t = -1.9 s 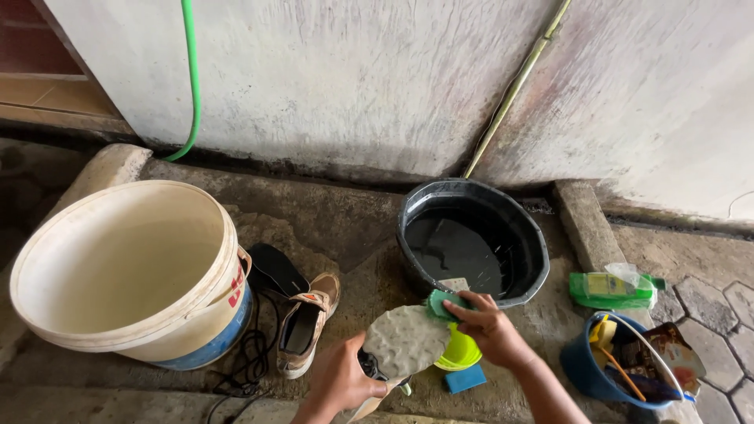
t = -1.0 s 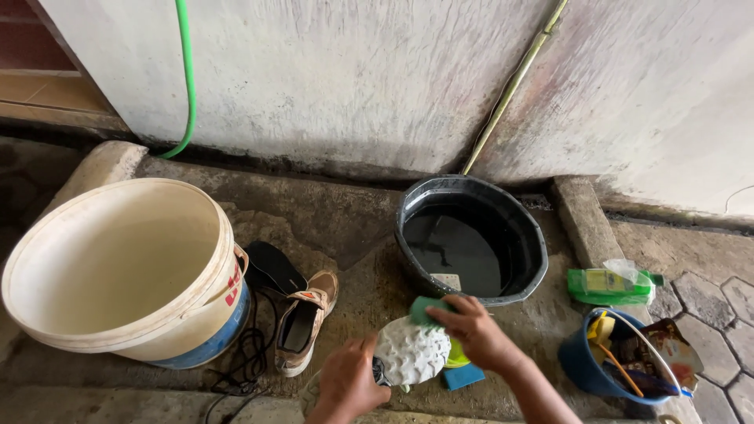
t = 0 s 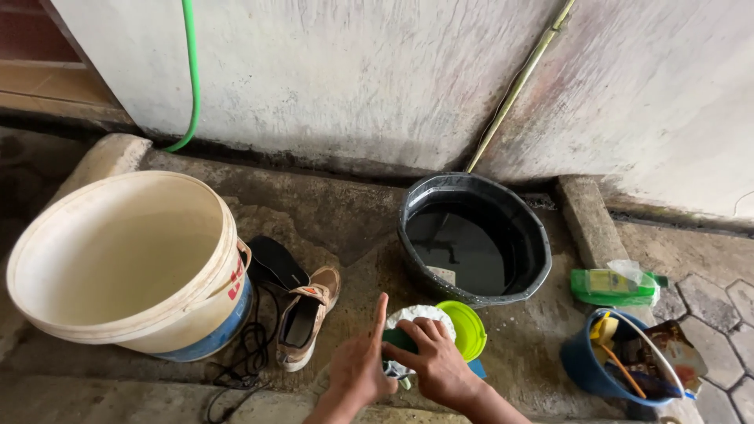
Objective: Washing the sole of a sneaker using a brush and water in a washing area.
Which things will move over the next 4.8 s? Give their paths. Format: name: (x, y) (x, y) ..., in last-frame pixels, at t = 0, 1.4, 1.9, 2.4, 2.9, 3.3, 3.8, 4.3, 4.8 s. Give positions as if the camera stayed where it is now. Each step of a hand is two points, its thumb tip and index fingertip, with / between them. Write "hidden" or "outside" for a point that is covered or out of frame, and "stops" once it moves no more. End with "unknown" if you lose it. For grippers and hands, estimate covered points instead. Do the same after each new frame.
tan sneaker with white treaded sole: (406, 332) (385, 332) (370, 338) (343, 361) (326, 363) (348, 350) (335, 352) (338, 361) (342, 360)
green scrub brush: (399, 342) (408, 325) (386, 322) (346, 334) (338, 359) (332, 350) (342, 350) (361, 355) (365, 353)
left hand: (390, 380)/(381, 293) (403, 360)/(368, 296) (380, 361)/(361, 310) (330, 330)/(336, 328) (297, 332)/(302, 338) (305, 326)/(313, 336) (306, 329)/(320, 331) (312, 329)/(323, 332) (322, 329)/(328, 330)
right hand: (419, 359)/(383, 346) (388, 348)/(415, 303) (391, 341)/(393, 307) (355, 350)/(356, 321) (336, 384)/(337, 358) (330, 374)/(333, 346) (340, 374)/(340, 348) (362, 376)/(360, 353) (364, 372)/(367, 347)

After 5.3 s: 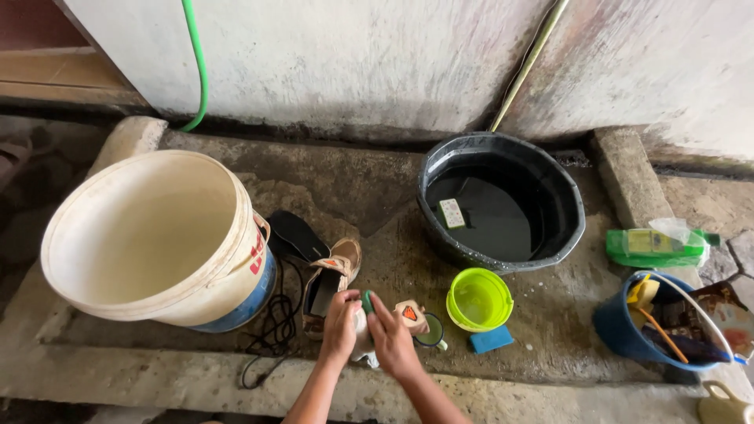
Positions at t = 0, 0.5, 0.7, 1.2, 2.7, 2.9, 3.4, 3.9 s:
green scrub brush: (368, 305) (380, 317) (377, 303) (382, 319) (361, 326) (381, 310) (355, 332) (390, 302)
left hand: (355, 303)/(359, 295) (368, 313)/(368, 305) (370, 312)/(369, 305) (366, 303)/(366, 294) (353, 295)/(368, 290) (356, 297)/(375, 304) (355, 298)/(366, 304) (367, 296)/(376, 306)
right hand: (373, 313)/(373, 294) (386, 311)/(383, 292) (385, 310)/(386, 292) (383, 322)/(389, 307) (371, 334)/(356, 326) (393, 332)/(383, 306) (365, 338)/(354, 336) (398, 321)/(392, 297)

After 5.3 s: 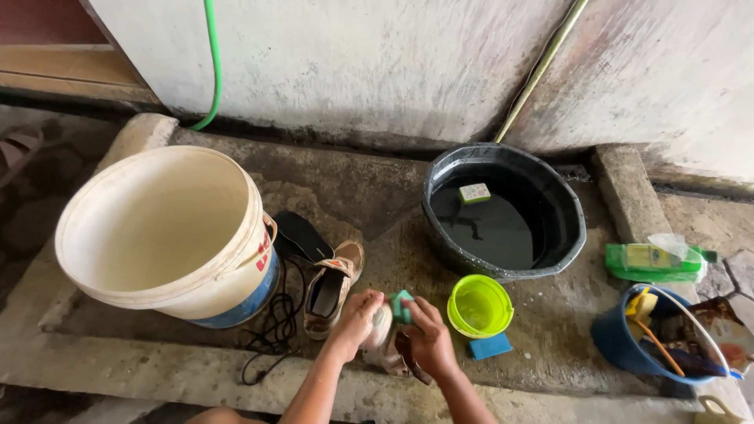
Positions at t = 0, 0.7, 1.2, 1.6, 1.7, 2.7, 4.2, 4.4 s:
green scrub brush: (402, 307) (404, 305) (418, 301) (368, 363) (370, 375) (413, 321) (398, 312) (395, 310)
left hand: (383, 295)/(386, 310) (377, 290)/(386, 299) (385, 287)/(392, 299) (368, 274)/(378, 286) (379, 272)/(383, 292) (404, 299)/(394, 297) (387, 327)/(384, 295) (387, 331)/(387, 297)
right hand: (408, 328)/(404, 302) (409, 326)/(405, 300) (420, 320)/(422, 292) (364, 385)/(366, 357) (364, 393)/(368, 367) (386, 335)/(420, 306) (398, 330)/(396, 306) (394, 324)/(390, 304)

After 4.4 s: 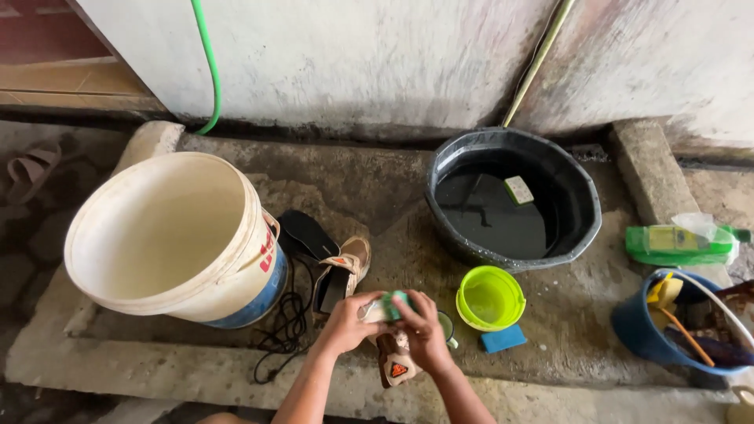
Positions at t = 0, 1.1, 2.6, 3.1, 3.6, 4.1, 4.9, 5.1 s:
tan sneaker with white treaded sole: (382, 322) (374, 320) (366, 314) (368, 316) (377, 320) (381, 326) (373, 325) (365, 320)
green scrub brush: (396, 305) (370, 310) (373, 313) (396, 309) (402, 309) (395, 299) (401, 314) (375, 307)
left hand: (388, 326)/(388, 292) (375, 327)/(374, 297) (354, 318)/(363, 292) (353, 321)/(360, 291) (365, 332)/(372, 298) (364, 334)/(376, 299) (372, 337)/(365, 303) (370, 326)/(360, 299)
right hand: (396, 318)/(390, 299) (371, 324)/(365, 304) (369, 330)/(363, 307) (397, 325)/(391, 300) (407, 320)/(402, 298) (400, 312)/(393, 290) (405, 325)/(405, 302) (378, 321)/(374, 296)

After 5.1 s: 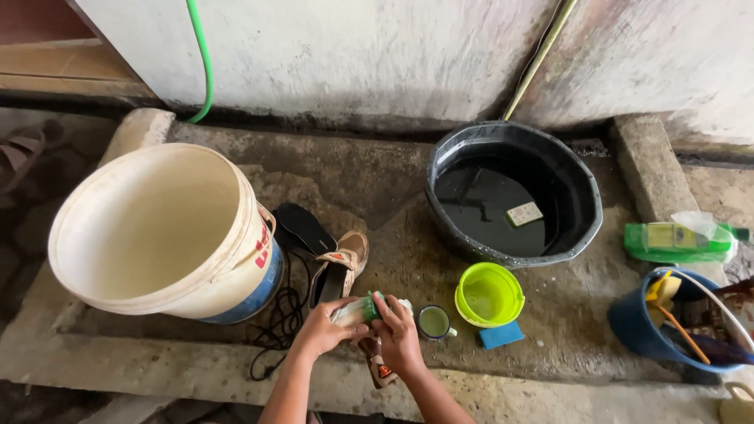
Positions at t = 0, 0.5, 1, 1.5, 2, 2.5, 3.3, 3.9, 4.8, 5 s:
tan sneaker with white treaded sole: (365, 322) (366, 337) (396, 301) (420, 296) (427, 294) (432, 292) (438, 299) (441, 311) (434, 310) (433, 301)
green scrub brush: (375, 307) (380, 313) (402, 302) (446, 291) (487, 273) (441, 318) (439, 313) (497, 263) (445, 298) (431, 312)
left hand: (371, 328)/(360, 299) (371, 348)/(353, 317) (389, 342)/(380, 294) (405, 342)/(400, 289) (404, 337)/(405, 288) (406, 334)/(407, 286) (406, 351)/(413, 298) (400, 358)/(411, 304) (412, 355)/(415, 298) (409, 349)/(416, 297)
right hand: (377, 321)/(374, 296) (383, 325)/(385, 300) (392, 344)/(393, 298) (446, 307)/(436, 289) (484, 289)/(476, 267) (440, 326)/(428, 315) (441, 325)/(425, 310) (496, 273)/(483, 256) (435, 355)/(433, 294) (451, 332)/(421, 312)

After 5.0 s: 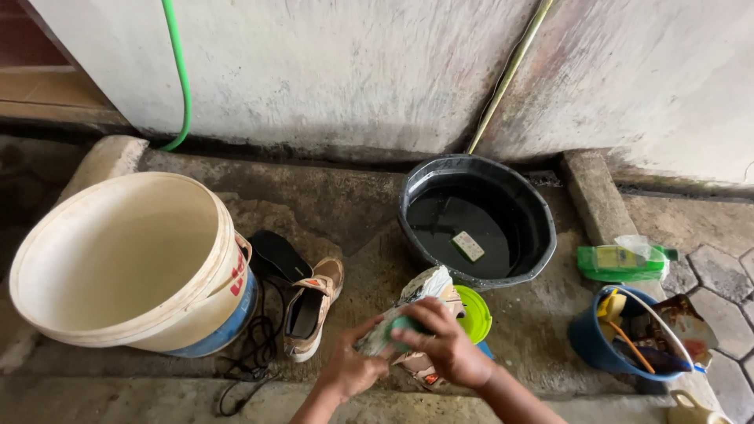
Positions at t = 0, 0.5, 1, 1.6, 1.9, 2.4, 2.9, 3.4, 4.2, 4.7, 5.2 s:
tan sneaker with white treaded sole: (406, 322) (417, 334) (407, 329) (422, 326) (412, 313) (404, 317) (403, 327) (399, 327) (421, 324) (427, 318) (412, 353)
green scrub brush: (404, 331) (462, 282) (428, 309) (478, 290) (467, 282) (428, 312) (441, 293) (430, 308) (476, 303) (473, 317) (446, 316)
left hand: (385, 369)/(390, 318) (383, 381)/(393, 327) (385, 376)/(392, 318) (415, 389)/(373, 306) (398, 383)/(368, 305) (393, 376)/(375, 302) (386, 384)/(382, 310) (379, 384)/(378, 308) (409, 389)/(394, 315) (438, 387)/(393, 316) (388, 302)/(391, 270)
right hand: (423, 349)/(395, 331) (465, 292)/(455, 273) (424, 323)/(414, 308) (466, 283)/(475, 259) (471, 282)/(474, 256) (428, 325)/(413, 301) (438, 306)/(429, 283) (427, 325)/(415, 301) (458, 283)/(465, 279) (444, 306)/(467, 299) (428, 333)/(424, 286)

